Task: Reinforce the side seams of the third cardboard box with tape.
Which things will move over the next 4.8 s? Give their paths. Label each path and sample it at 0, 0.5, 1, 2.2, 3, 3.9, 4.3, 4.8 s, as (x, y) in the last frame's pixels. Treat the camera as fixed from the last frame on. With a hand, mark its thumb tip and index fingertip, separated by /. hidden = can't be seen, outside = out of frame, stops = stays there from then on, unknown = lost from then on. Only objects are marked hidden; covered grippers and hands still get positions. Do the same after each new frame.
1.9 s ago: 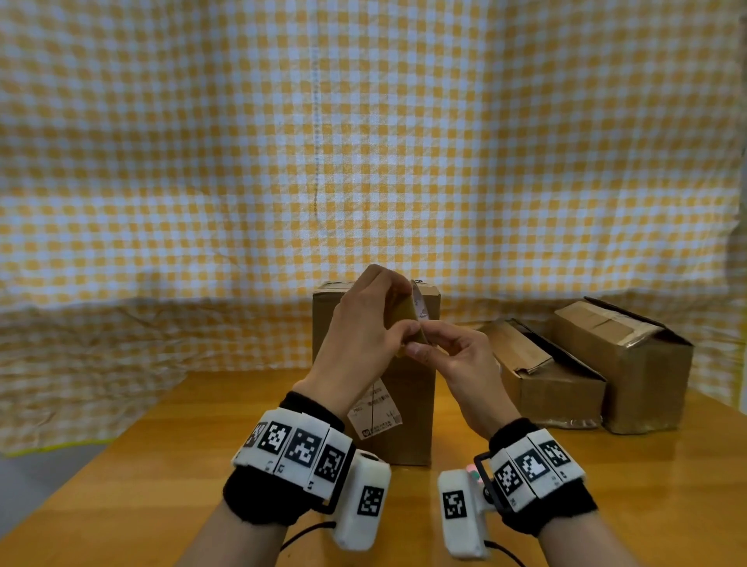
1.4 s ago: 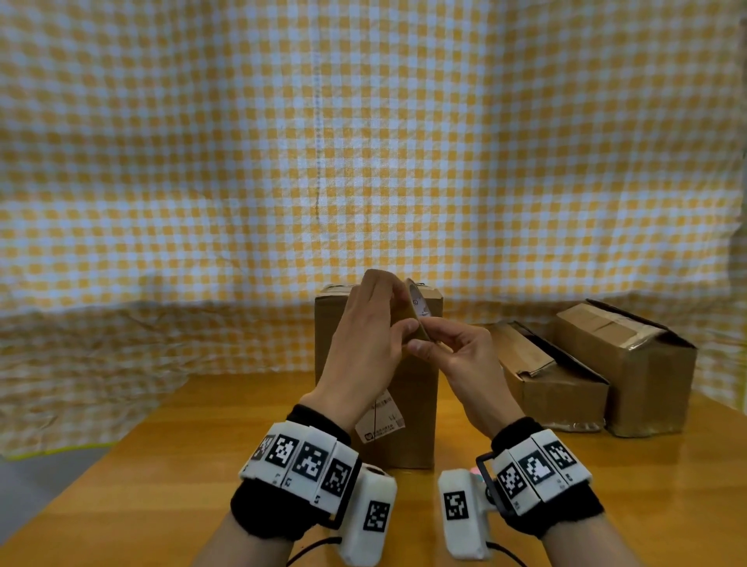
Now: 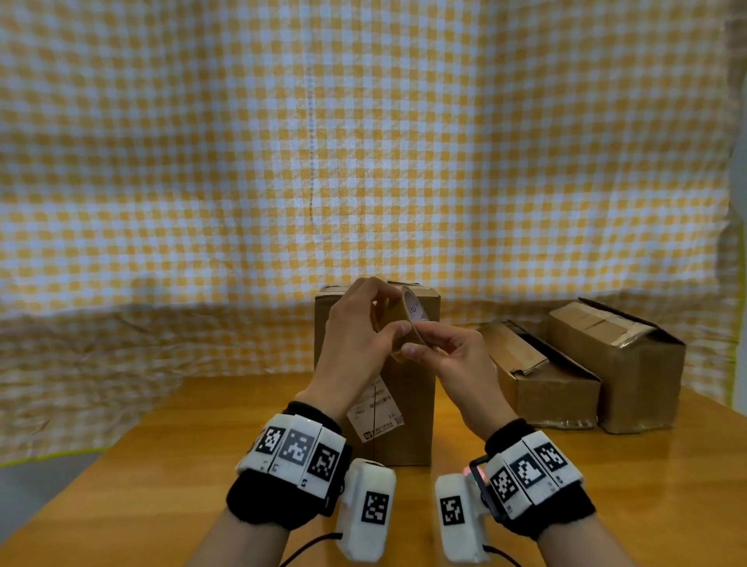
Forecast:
roll of brown packing tape: (403, 320) (397, 332) (404, 332) (438, 333) (495, 345) (513, 313) (498, 304) (489, 302)
left hand: (407, 317)/(403, 295) (384, 310)/(383, 306) (391, 320)/(388, 320) (352, 288)/(342, 284) (362, 281)/(331, 250) (381, 285)/(361, 270) (377, 289)/(362, 289) (372, 291)/(356, 290)
right hand: (407, 346)/(400, 327) (401, 355)/(391, 330) (404, 343)/(395, 324) (437, 318)/(449, 334) (475, 320)/(501, 341) (490, 296)/(514, 307) (476, 288)/(500, 296) (475, 285)/(494, 292)

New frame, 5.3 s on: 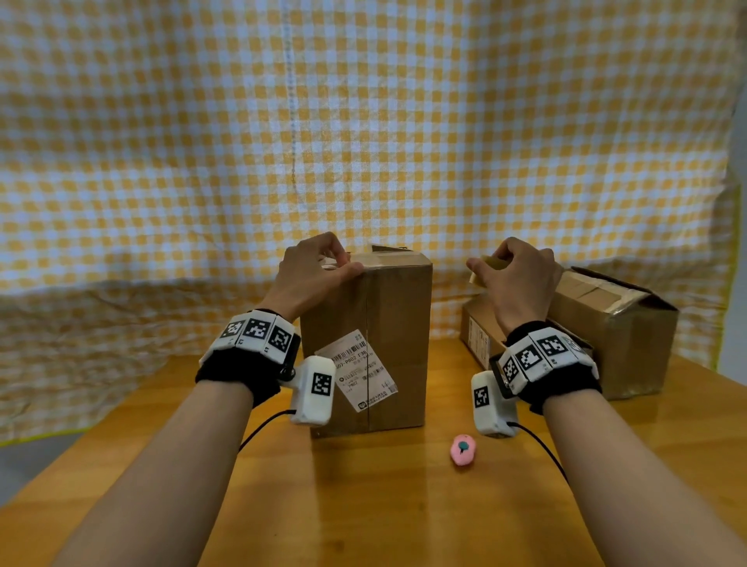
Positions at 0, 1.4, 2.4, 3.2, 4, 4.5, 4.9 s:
cardboard box with a tilted white label: (368, 343) (371, 344) (375, 360) (392, 358) (386, 371) stops
roll of brown packing tape: (487, 271) (491, 268) (511, 281) (510, 284) (518, 287) (529, 291) (526, 293)
left hand: (365, 264)/(346, 266) (390, 279)/(355, 268) (396, 261)/(368, 269) (444, 262)/(406, 263) (502, 304)/(491, 263) (504, 301)/(488, 266) (502, 302)/(485, 267)
right hand: (474, 252)/(495, 263) (475, 250)/(497, 258) (485, 261)/(510, 270) (487, 262)/(513, 272) (490, 259)/(519, 270) (603, 271)/(588, 283) (468, 453)/(440, 439)

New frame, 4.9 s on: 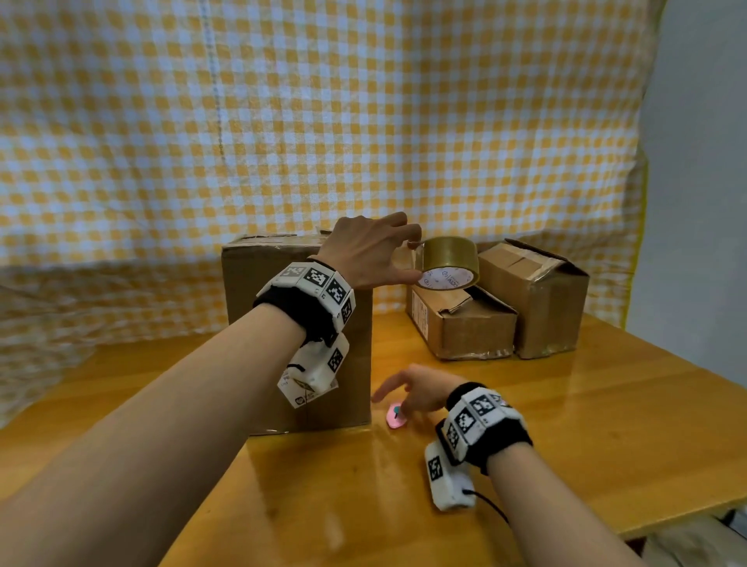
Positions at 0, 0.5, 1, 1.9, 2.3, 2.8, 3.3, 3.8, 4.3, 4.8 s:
roll of brown packing tape: (448, 263) (443, 264) (435, 276) (448, 239) (452, 240) (440, 243) (443, 264) (440, 265) (444, 271) (448, 364)
small pink cutter: (396, 415) (440, 313) (423, 250) (411, 255) (413, 256) (419, 260) (432, 357) (409, 400) stops
left hand: (426, 272)/(412, 239) (425, 272)/(411, 240) (427, 272)/(408, 243) (417, 266)/(409, 243) (416, 266)/(410, 243) (423, 272)/(410, 240) (428, 273)/(409, 243) (428, 275)/(409, 245) (431, 291)/(406, 250) (417, 232)/(407, 233)
right hand: (400, 415)/(375, 405) (436, 311)/(428, 317) (426, 242)/(421, 252) (410, 245)/(415, 249) (411, 248)/(415, 249) (425, 258)/(422, 268) (431, 361)/(433, 365) (470, 300)/(459, 307) (437, 256)/(466, 257) (427, 366)/(466, 356)

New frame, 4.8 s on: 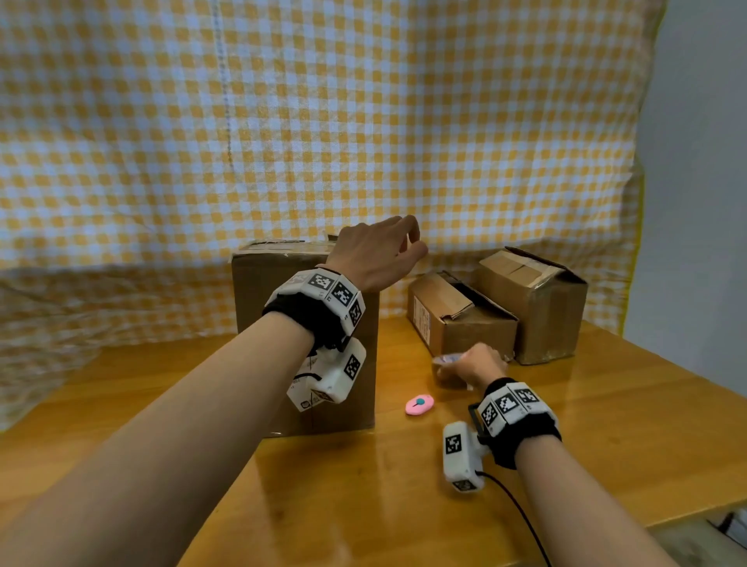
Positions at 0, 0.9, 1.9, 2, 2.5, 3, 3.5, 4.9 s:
roll of brown packing tape: (453, 369) hidden hidden hidden (455, 385) stops
left hand: (423, 240)/(413, 241) (378, 215)/(392, 224) (389, 270)/(398, 238) (387, 271)/(397, 235) (378, 259)/(379, 224) (363, 255)/(366, 246) (347, 271)/(309, 261) (260, 256)/(259, 251)
right hand: (431, 371)/(468, 362) (392, 262)/(402, 239) (384, 262)/(397, 238) (381, 248)/(395, 229) (366, 228)/(371, 230) (366, 237)/(367, 237) (362, 244)/(360, 239) (349, 261)/(353, 250)

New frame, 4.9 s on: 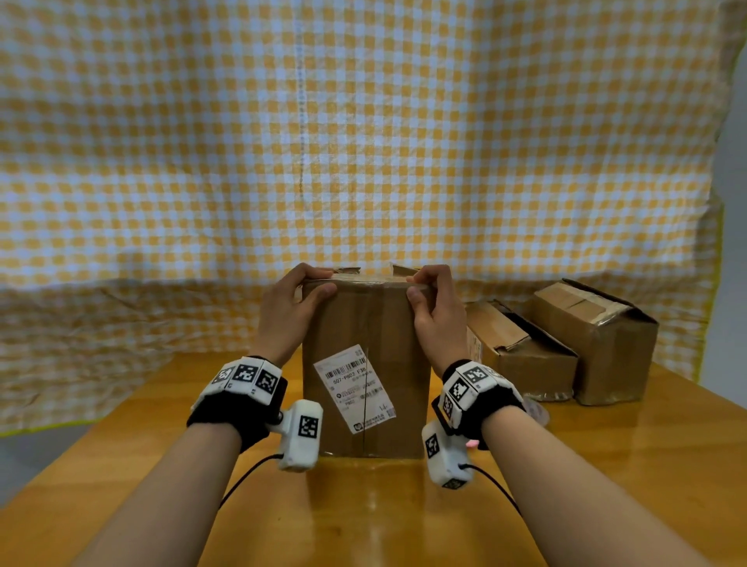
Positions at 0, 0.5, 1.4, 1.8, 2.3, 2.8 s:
cardboard box with a tilted white label: (368, 365) (363, 355) (380, 374) (381, 390) (396, 382) (425, 368)
left hand: (333, 281)/(331, 277) (318, 280)/(299, 272) (354, 378)/(341, 348) (353, 413)/(340, 383) (374, 396)/(360, 377) (392, 375)/(381, 357)
right hand: (412, 289)/(417, 279) (427, 286)/(417, 294) (416, 359)/(424, 338) (407, 398)/(416, 384) (439, 371)/(447, 371) (464, 382)/(472, 359)

